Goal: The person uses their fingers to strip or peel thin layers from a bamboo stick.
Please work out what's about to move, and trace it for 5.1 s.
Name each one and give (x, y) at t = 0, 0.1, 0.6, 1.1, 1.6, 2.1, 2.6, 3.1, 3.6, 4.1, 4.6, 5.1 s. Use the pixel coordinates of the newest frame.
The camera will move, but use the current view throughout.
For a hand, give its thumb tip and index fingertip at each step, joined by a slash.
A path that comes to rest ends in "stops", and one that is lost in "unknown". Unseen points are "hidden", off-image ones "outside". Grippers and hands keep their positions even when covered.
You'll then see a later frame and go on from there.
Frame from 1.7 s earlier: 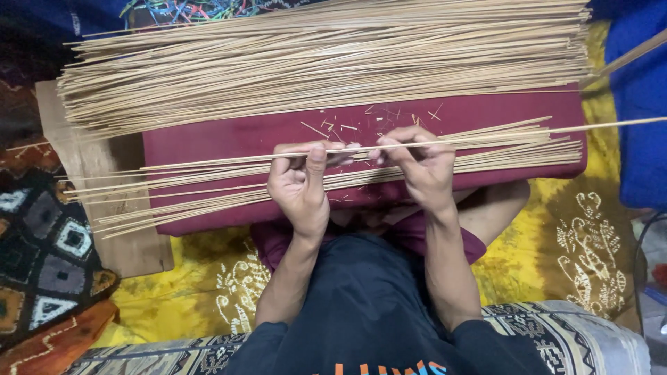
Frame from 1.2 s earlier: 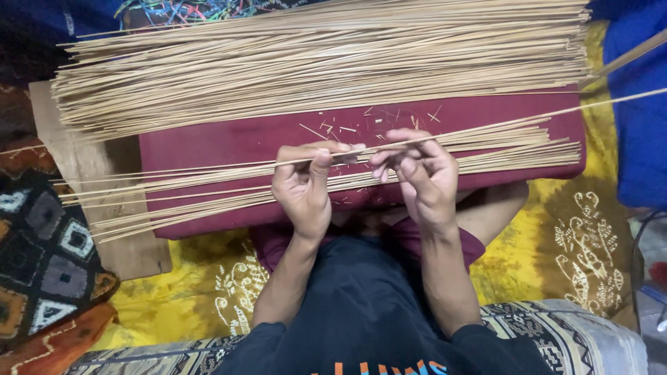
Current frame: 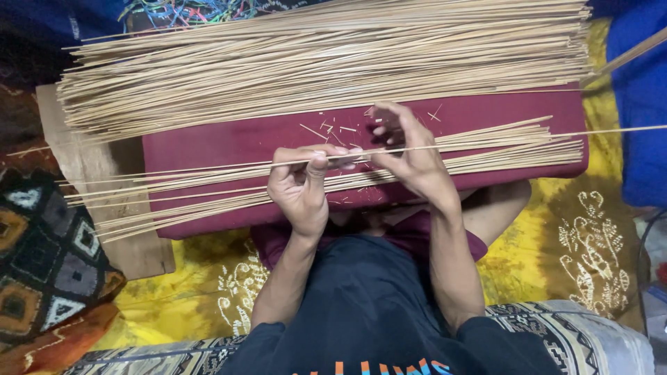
long thin bamboo stick: (404, 149) (404, 146) (412, 146) (420, 147) (416, 153) (412, 150) (420, 144) (412, 156) (418, 156) (421, 154) stops
left hand: (324, 154)/(324, 157) (321, 150)/(320, 156) (363, 157)/(346, 147) (372, 166)/(359, 145) (354, 152)/(358, 157) (363, 161)/(365, 161) (369, 154)/(360, 121) (351, 152)/(350, 151) (373, 159)/(353, 146) (371, 167)/(350, 151) (386, 159)/(379, 152) (377, 164)/(372, 161)
right hand: (371, 154)/(375, 100) (376, 161)/(373, 121) (415, 138)/(399, 140) (433, 142)/(417, 143) (428, 151)/(413, 151) (433, 150)/(418, 149) (420, 140)/(404, 139) (406, 155)/(393, 156) (408, 155)/(396, 156) (422, 152)/(406, 152) (415, 154)/(402, 152) (416, 156)/(403, 155)

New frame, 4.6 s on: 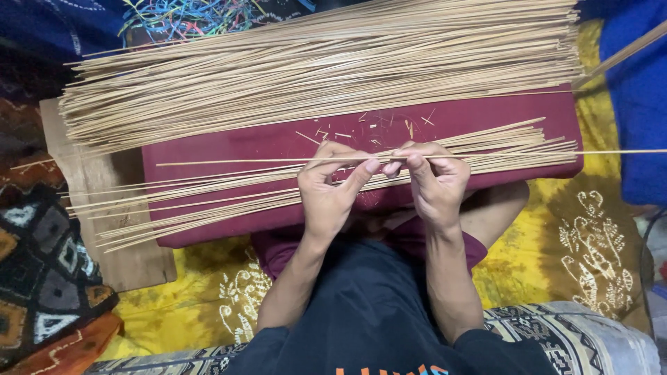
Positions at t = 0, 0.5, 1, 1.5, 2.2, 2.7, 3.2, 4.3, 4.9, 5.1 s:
long thin bamboo stick: (414, 156) (418, 158) (417, 161) (417, 157) (415, 154) (416, 157) (418, 154) (421, 159) (419, 148) (422, 144)
left hand: (380, 161)/(373, 154) (371, 166)/(366, 164) (380, 170)/(378, 158) (363, 159)/(372, 155) (358, 152)/(367, 149) (355, 156)/(356, 155) (331, 157)/(333, 160) (359, 167)/(365, 164) (347, 144)/(352, 142) (325, 137)/(329, 120)
right hand: (409, 155)/(396, 154) (410, 158)/(397, 157) (408, 161)/(395, 160) (425, 155)/(410, 154) (422, 151)/(409, 152) (415, 156)/(404, 153) (424, 154)/(411, 150) (414, 158)/(404, 159) (431, 150)/(420, 148) (427, 143)/(415, 139)

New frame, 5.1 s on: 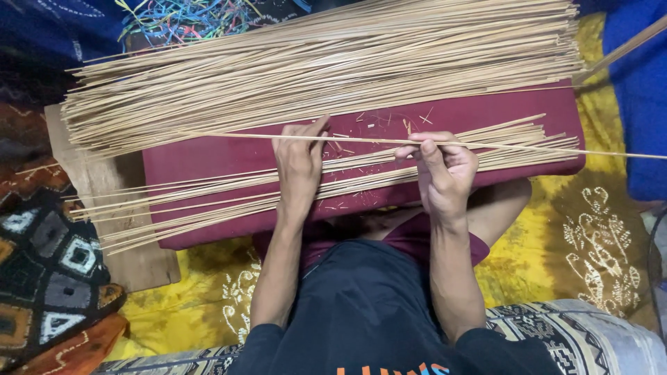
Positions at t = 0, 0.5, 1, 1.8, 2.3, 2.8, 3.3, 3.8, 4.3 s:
long thin bamboo stick: (421, 143) (416, 150) (416, 155) (416, 163) (416, 162) (416, 157) (415, 152) stops
left hand: (324, 137)/(328, 120) (357, 155)/(356, 152) (352, 156)/(359, 161) (351, 161)/(355, 166) (362, 172)/(365, 167) (333, 163)/(358, 167) (326, 157)/(356, 162) (333, 156)/(359, 161) (325, 152)/(354, 158)
right hand: (426, 141)/(414, 138) (419, 147)/(406, 146) (421, 155)/(410, 154) (398, 164)/(396, 160) (384, 169)/(381, 170) (386, 168)/(388, 168) (395, 165)/(397, 166) (386, 155)/(379, 160) (388, 163)/(382, 171)

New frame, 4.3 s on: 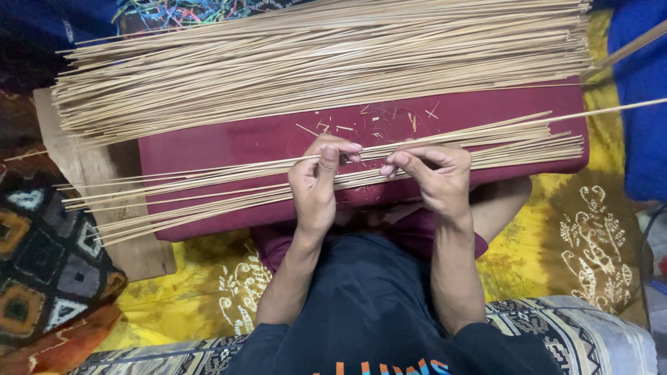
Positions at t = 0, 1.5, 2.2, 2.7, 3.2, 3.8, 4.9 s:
left hand: (332, 144)/(361, 151) (334, 145)/(361, 150) (339, 153)/(358, 150) (339, 155)/(359, 151) (342, 160)/(364, 155) (319, 152)/(345, 154) (360, 155)/(363, 156)
right hand: (395, 157)/(388, 165) (390, 147)/(385, 149) (401, 149)/(401, 149) (392, 156)/(385, 146) (405, 149)/(401, 154) (406, 148)/(398, 141) (437, 141)/(416, 135)

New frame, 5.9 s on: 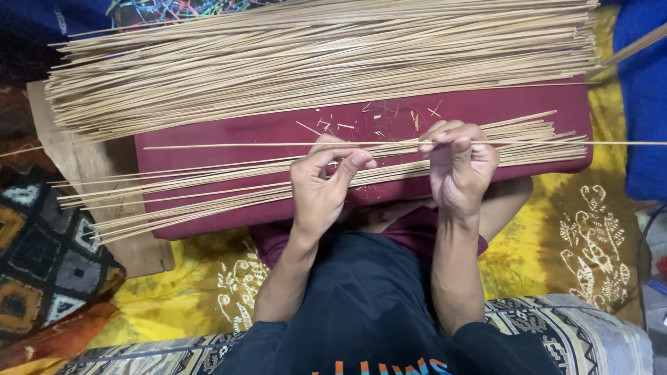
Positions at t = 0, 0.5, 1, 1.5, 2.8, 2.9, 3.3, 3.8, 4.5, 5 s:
long thin bamboo stick: (409, 143) (406, 148) (404, 146) (404, 144) (398, 153) (395, 156) (391, 149) (387, 139) stops
left hand: (367, 152)/(371, 157) (352, 158)/(351, 149) (345, 162)/(351, 163) (334, 151)/(342, 144) (373, 157)/(365, 149) (373, 157)/(365, 151) (351, 149)/(345, 146) (348, 145)/(338, 149) (358, 153)/(350, 158) (343, 149)/(334, 154)
right hand: (465, 136)/(440, 142) (472, 134)/(448, 143) (467, 127)/(434, 137) (476, 124)/(442, 134) (442, 134)/(416, 147) (431, 139)/(409, 149) (388, 159)/(385, 156) (382, 117)/(380, 119) (377, 145)/(376, 146) (396, 147)/(393, 148)

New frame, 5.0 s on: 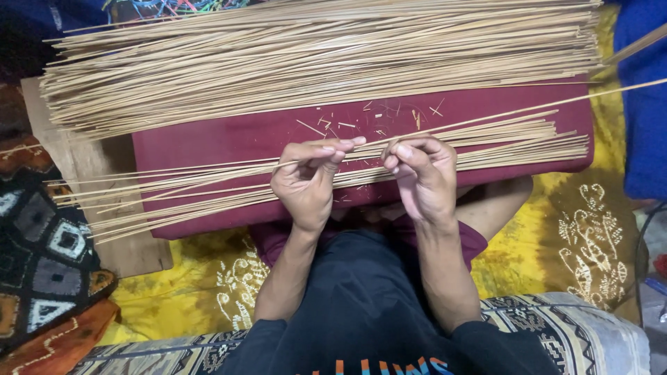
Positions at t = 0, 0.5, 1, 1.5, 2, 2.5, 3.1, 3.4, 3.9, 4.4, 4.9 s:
long thin bamboo stick: (388, 140) (380, 125) (378, 128) (373, 134) (367, 108) (363, 110) (366, 144) (365, 147) (366, 154) stops
left hand: (345, 149)/(336, 154) (300, 135)/(294, 136) (295, 136)/(287, 138) (331, 139)/(318, 141) (280, 126)/(270, 128) (267, 129)/(262, 131) (347, 149)/(336, 145) (328, 150)/(335, 150) (365, 162)/(366, 145) (349, 157)/(350, 143) (362, 158)/(352, 154)
right hand: (398, 147)/(395, 148) (432, 119)/(431, 121) (418, 145)/(405, 108) (400, 129)/(390, 141) (443, 110)/(437, 115) (382, 133)/(397, 98) (446, 126)/(430, 129) (444, 134)/(428, 137) (464, 134)/(447, 138) stops

